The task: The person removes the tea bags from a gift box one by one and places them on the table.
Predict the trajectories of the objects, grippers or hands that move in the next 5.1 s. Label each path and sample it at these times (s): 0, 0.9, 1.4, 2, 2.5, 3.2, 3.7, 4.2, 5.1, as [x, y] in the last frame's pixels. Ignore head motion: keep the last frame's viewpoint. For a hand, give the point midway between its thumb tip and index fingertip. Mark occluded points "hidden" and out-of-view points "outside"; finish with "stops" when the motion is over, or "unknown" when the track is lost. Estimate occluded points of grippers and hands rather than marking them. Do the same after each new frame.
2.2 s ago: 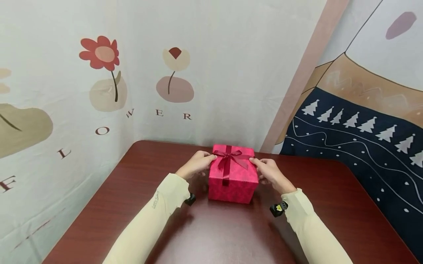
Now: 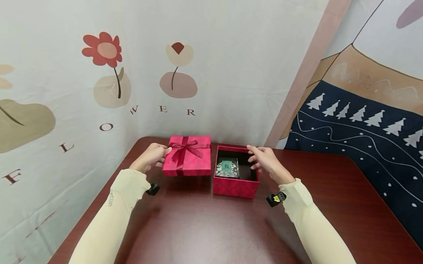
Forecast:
red gift box lid with ribbon bow: [188, 155] [191, 170] [191, 170] [184, 170] stops
left hand: [165, 149] [170, 164] [171, 165] [170, 165] [172, 156] [206, 144] [217, 142] [217, 147] [215, 153]
right hand: [243, 150] [245, 151] [245, 152] [244, 151] [244, 150] [242, 149] [237, 146] [229, 154] [229, 169]

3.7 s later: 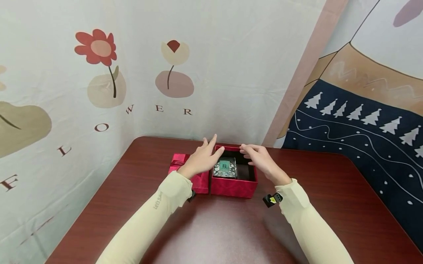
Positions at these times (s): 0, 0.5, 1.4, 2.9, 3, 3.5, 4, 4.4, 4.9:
tea bag with teal label: [225, 167] [225, 167] [225, 167] [225, 167] [224, 167] [224, 167] [225, 167] [229, 162] [250, 155]
left hand: [214, 142] [214, 147] [213, 153] [211, 157] stops
right hand: [235, 146] [226, 154] [227, 170] [228, 169] [229, 170] [226, 169] [226, 167] [231, 162] [253, 156]

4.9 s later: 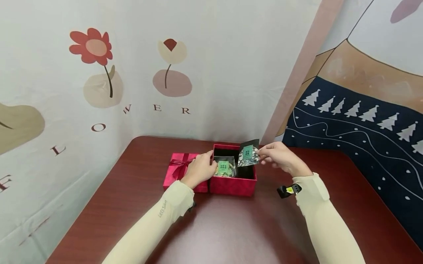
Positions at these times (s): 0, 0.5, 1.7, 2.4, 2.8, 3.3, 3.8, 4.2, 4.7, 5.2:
tea bag with teal label: [249, 153] [278, 156] [277, 172] [280, 174] stops
right hand: [251, 155] [280, 158] [279, 178] [284, 174] [267, 155] [233, 153] [227, 162] stops

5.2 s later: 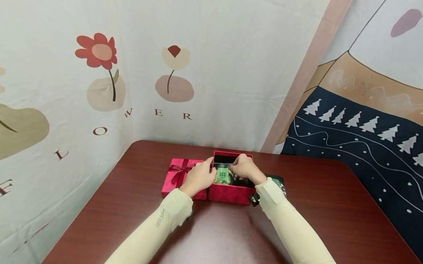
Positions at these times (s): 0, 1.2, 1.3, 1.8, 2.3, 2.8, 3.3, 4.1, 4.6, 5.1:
tea bag with bright green label: [223, 175] [225, 175] [227, 174] [241, 165] [274, 164] [299, 174] [300, 185] [298, 188] stops
right hand: [225, 171] [226, 170] [227, 168] [243, 159] [279, 159] [303, 169] [303, 180] [302, 185] [302, 185] [279, 163]

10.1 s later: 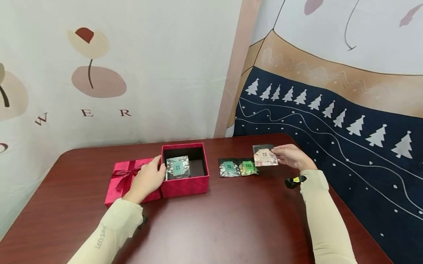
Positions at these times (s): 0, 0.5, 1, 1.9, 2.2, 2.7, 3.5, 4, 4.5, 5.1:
tea bag with beige label: [265, 155] [269, 164] [268, 165] stops
tea bag with teal label: [178, 167] [178, 167] [178, 167] [178, 167] [178, 167] [178, 167] [175, 169] [176, 169] [176, 167] [192, 156]
right hand: [265, 151] [269, 161] [269, 160] [191, 150] [179, 158] [179, 162] [178, 165] [177, 166] [176, 161] [194, 149]

